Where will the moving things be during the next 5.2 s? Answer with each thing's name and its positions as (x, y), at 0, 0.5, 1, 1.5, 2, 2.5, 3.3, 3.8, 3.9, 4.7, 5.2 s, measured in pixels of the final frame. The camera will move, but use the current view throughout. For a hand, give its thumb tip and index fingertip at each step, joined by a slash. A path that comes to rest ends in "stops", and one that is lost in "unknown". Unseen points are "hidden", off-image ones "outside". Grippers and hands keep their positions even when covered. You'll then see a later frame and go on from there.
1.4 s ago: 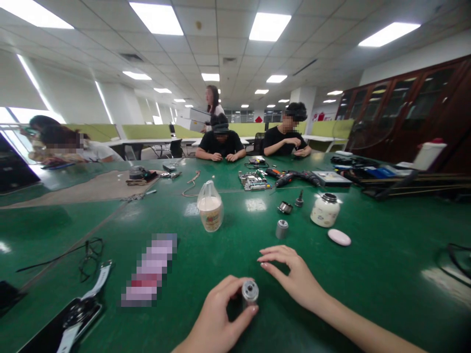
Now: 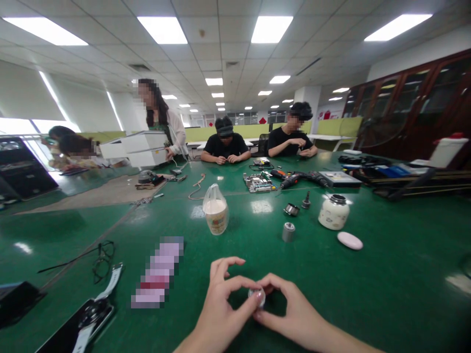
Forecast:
tiny black screw: hidden hidden hidden hidden hidden (263, 269) (260, 281) hidden hidden hidden hidden
left hand: (258, 292)/(261, 288) (229, 272)/(229, 269) (254, 289)/(259, 282) (255, 297)/(265, 289) (257, 311)/(260, 281) (260, 312)/(261, 286) (261, 313)/(261, 287) (261, 311)/(262, 290) (261, 311)/(262, 289) (254, 296)/(256, 290) (241, 273)/(242, 267)
right hand: (257, 314)/(255, 296) (256, 317)/(254, 294) (256, 316)/(257, 298) (257, 315)/(256, 299) (259, 290)/(256, 289) (265, 273)/(261, 273) (264, 282)/(259, 281) (257, 292)/(250, 292) (257, 294)/(251, 293) (261, 315)/(252, 293) (261, 317)/(253, 295)

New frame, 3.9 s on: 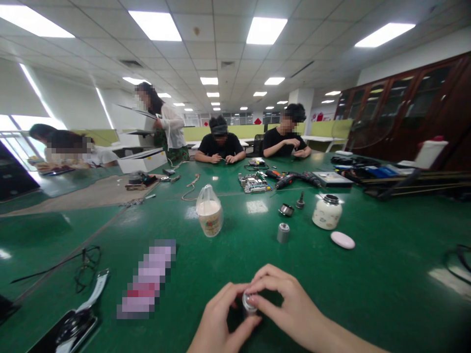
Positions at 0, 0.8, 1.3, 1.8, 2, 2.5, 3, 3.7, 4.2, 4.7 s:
left hand: (255, 316)/(256, 292) (248, 301)/(250, 294) (234, 277)/(236, 271) (230, 277)/(232, 273) (246, 296)/(249, 290) (249, 306)/(255, 285) (255, 315)/(255, 288) (256, 315)/(255, 289) (254, 316)/(253, 289) (251, 302)/(252, 292)
right hand: (251, 298)/(245, 298) (256, 321)/(246, 298) (255, 322)/(247, 299) (255, 321)/(246, 299) (255, 322)/(247, 300) (262, 319)/(249, 291) (252, 295)/(249, 293) (262, 275)/(257, 274) (252, 298)/(245, 294) (251, 319)/(246, 296)

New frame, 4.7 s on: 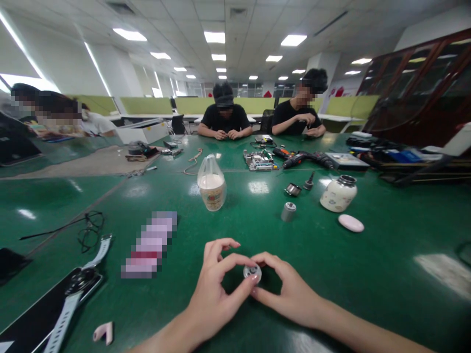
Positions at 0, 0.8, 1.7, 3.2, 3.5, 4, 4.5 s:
tiny black screw: hidden (230, 248) hidden hidden hidden hidden (247, 248)
left hand: (252, 275)/(254, 266) (227, 251)/(231, 245) (255, 284)/(257, 252) (258, 289)/(257, 268) (258, 289)/(258, 269) (247, 274)/(254, 261) (242, 251)/(244, 248)
right hand: (251, 290)/(247, 269) (253, 291)/(246, 269) (266, 280)/(256, 256) (253, 270)/(247, 268) (254, 275)/(260, 279) (253, 290)/(250, 270) (253, 291)/(249, 270)

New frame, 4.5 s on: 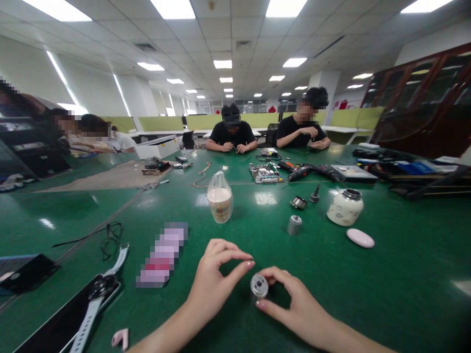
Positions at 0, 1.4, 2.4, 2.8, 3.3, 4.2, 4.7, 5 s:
left hand: (249, 262)/(250, 259) (263, 290)/(267, 276) (266, 302)/(263, 282) (265, 303)/(263, 282) (261, 303)/(258, 276) (232, 260)/(235, 256) (255, 277)/(259, 270) (261, 287)/(268, 281)
right hand: (260, 304)/(255, 283) (264, 307)/(257, 279) (276, 267)/(273, 253) (264, 277)/(258, 272) (265, 290)/(269, 278) (259, 307)/(252, 280) stops

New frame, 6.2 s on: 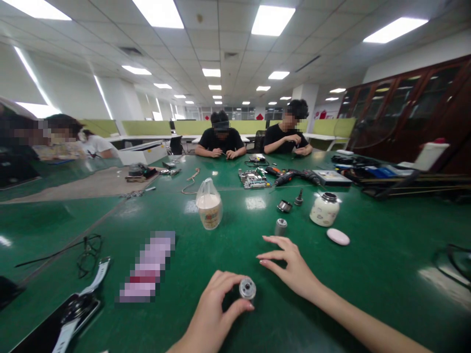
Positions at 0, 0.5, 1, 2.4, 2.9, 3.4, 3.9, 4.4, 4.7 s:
left hand: (255, 304)/(253, 287) (254, 302)/(252, 283) (248, 293)/(246, 279) (247, 286)/(253, 280) (248, 292)/(256, 281) (246, 294)/(255, 274) (250, 304)/(255, 284) stops
right hand: (261, 262)/(257, 259) (246, 286)/(240, 284) (248, 310)/(243, 278) (247, 311)/(245, 288) (247, 308)/(244, 289) (250, 309)/(245, 290) (248, 289)/(244, 285) (261, 261)/(259, 259) (261, 264)/(258, 261)

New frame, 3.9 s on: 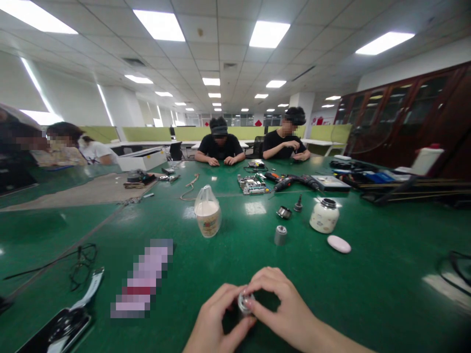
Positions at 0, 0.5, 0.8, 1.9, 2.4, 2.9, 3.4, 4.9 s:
left hand: (250, 319)/(254, 296) (250, 319)/(253, 293) (251, 318)/(253, 292) (240, 302)/(242, 292) (246, 297)/(248, 293) (214, 273)/(215, 265) (239, 290)/(243, 284) (248, 320)/(250, 294)
right hand: (247, 302)/(243, 297) (261, 271)/(258, 269) (261, 274)/(257, 271) (245, 324)/(245, 300) (244, 324)/(248, 306) (244, 325)/(244, 301) (245, 324)/(246, 304) (261, 272)/(259, 267)

